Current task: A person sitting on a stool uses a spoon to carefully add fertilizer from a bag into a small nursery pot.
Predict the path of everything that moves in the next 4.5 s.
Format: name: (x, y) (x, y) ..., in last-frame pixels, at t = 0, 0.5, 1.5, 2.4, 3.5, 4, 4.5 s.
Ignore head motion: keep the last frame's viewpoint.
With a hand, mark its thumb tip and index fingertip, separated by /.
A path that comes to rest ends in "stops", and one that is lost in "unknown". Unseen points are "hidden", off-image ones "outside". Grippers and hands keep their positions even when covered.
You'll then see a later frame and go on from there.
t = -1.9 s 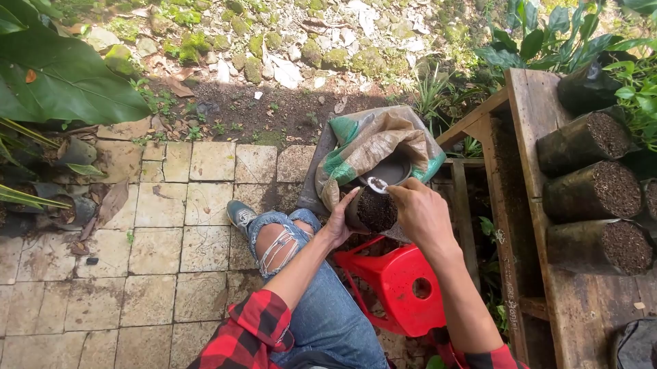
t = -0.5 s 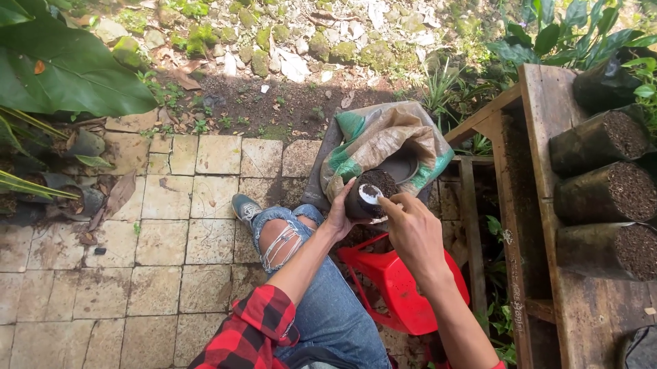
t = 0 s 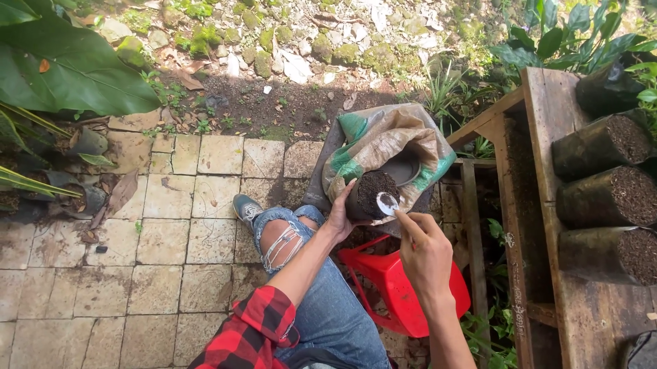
black nursery polybag filled with soil: (372, 196) (371, 197) (372, 197) (373, 203) (375, 210) stops
small white spoon: (389, 205) (390, 217) (404, 217) (403, 209) (400, 191) (400, 199) (400, 189)
left hand: (355, 178)/(360, 180) (353, 178)/(359, 183) (352, 188)/(366, 181) (357, 180)/(368, 187) (361, 187)/(369, 189) stops
right hand: (404, 225)/(395, 215) (400, 236)/(395, 227) (406, 234)/(409, 222) (407, 220)/(404, 213) (409, 200)/(402, 196) (409, 209)/(403, 204) (411, 200)/(405, 194)

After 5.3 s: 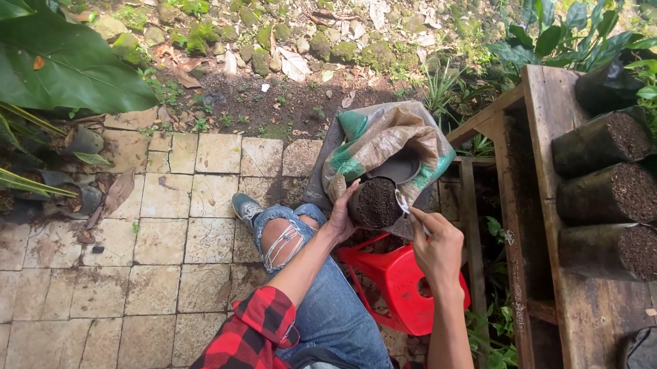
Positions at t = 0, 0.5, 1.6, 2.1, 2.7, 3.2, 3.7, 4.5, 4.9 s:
small white spoon: (404, 205) (398, 192) (401, 202) (393, 198) (383, 199) (376, 203) (379, 204) (379, 193) (383, 188)
right hand: (413, 218)/(407, 210) (405, 204)/(402, 197) (410, 217)/(404, 207) (403, 213)/(399, 206) (392, 213)/(389, 206) (388, 213)/(380, 210) (392, 214)/(384, 213) (392, 201)/(383, 201) (396, 199)/(389, 196)

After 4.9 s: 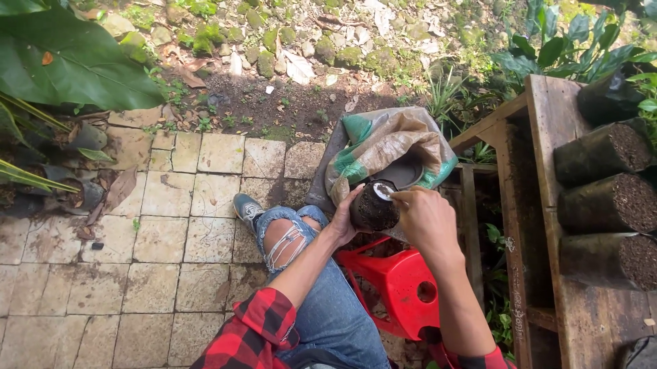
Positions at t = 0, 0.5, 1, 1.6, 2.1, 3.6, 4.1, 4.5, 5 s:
black nursery polybag filled with soil: (374, 208) (376, 209) (375, 208) (374, 208) (372, 207) (379, 203) (384, 204) (388, 204) (390, 206)
small white spoon: (385, 193) (395, 187) (407, 193) (418, 212) (400, 220) (408, 223) (405, 217) (406, 211) (405, 207)
right hand: (398, 204)/(391, 201) (406, 196)/(401, 193) (420, 201)/(413, 195) (424, 221)/(418, 213) (406, 235)/(402, 228) (411, 239)/(415, 226) (413, 234)/(409, 224) (418, 227)/(412, 219) (418, 223)/(410, 216)

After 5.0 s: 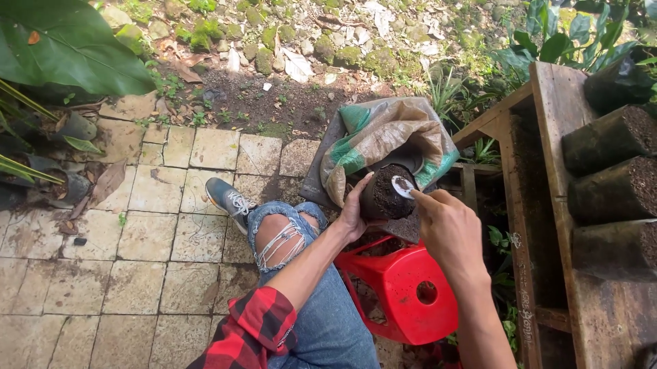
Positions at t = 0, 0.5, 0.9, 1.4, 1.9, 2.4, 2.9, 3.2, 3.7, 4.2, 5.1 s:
small white spoon: (404, 188) (397, 187) (399, 193) (388, 190) (388, 195) (386, 188) (393, 174) (380, 170) (379, 178) (379, 179) (388, 179)
right hand: (419, 206)/(410, 198) (429, 217)/(400, 194) (436, 224)/(402, 194) (422, 216)/(392, 201) (418, 218)/(390, 205) (421, 211)/(389, 194) (428, 202)/(397, 179) (416, 194)/(386, 178) (412, 204)/(383, 187) (415, 208)/(385, 186) (415, 205)/(392, 186)

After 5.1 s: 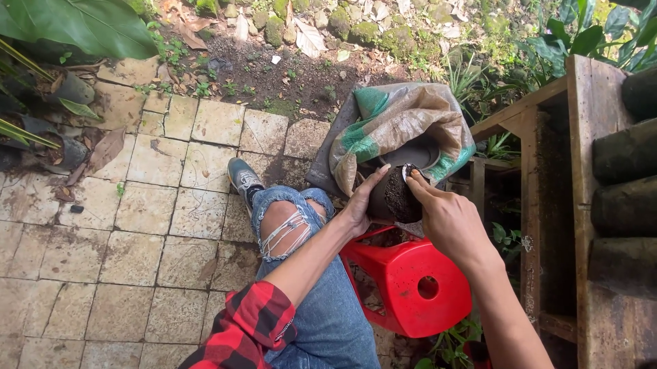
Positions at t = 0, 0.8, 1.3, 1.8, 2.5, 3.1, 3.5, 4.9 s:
small white spoon: (407, 173) (419, 181) (417, 179) (434, 176) (437, 186) (427, 184) (416, 203) (423, 198)
left hand: (388, 165)/(386, 168) (387, 168)/(386, 170) (386, 167)/(386, 171) (383, 165)/(386, 177) (385, 159)/(383, 174) (385, 160)/(385, 176) (377, 163)/(395, 173) (384, 163)/(373, 171)
right hand: (434, 204)/(410, 181) (438, 213)/(419, 187) (445, 214)/(417, 187) (459, 209)/(432, 180) (462, 222)/(437, 193) (453, 217)/(427, 192) (438, 249)/(421, 209) (439, 224)/(429, 198)

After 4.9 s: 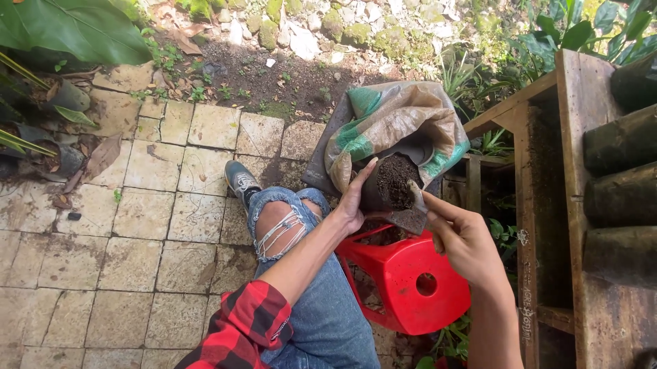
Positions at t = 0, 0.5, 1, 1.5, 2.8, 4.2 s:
black nursery polybag filled with soil: (391, 183) (393, 185) (394, 191) (394, 195) (390, 200) (391, 189)
small white spoon: (416, 193) (380, 182) (384, 192) (408, 176) (398, 178) (403, 202)
left hand: (377, 159)/(368, 168) (376, 165)/(380, 171) (381, 167)/(382, 173) (386, 168)/(386, 169) (385, 169)/(391, 184) (371, 167)/(392, 177)
right hand: (432, 218)/(422, 193) (406, 224)/(381, 188) (408, 237)/(385, 198) (428, 209)/(407, 182) (429, 209)/(400, 186) (412, 246)/(401, 207)

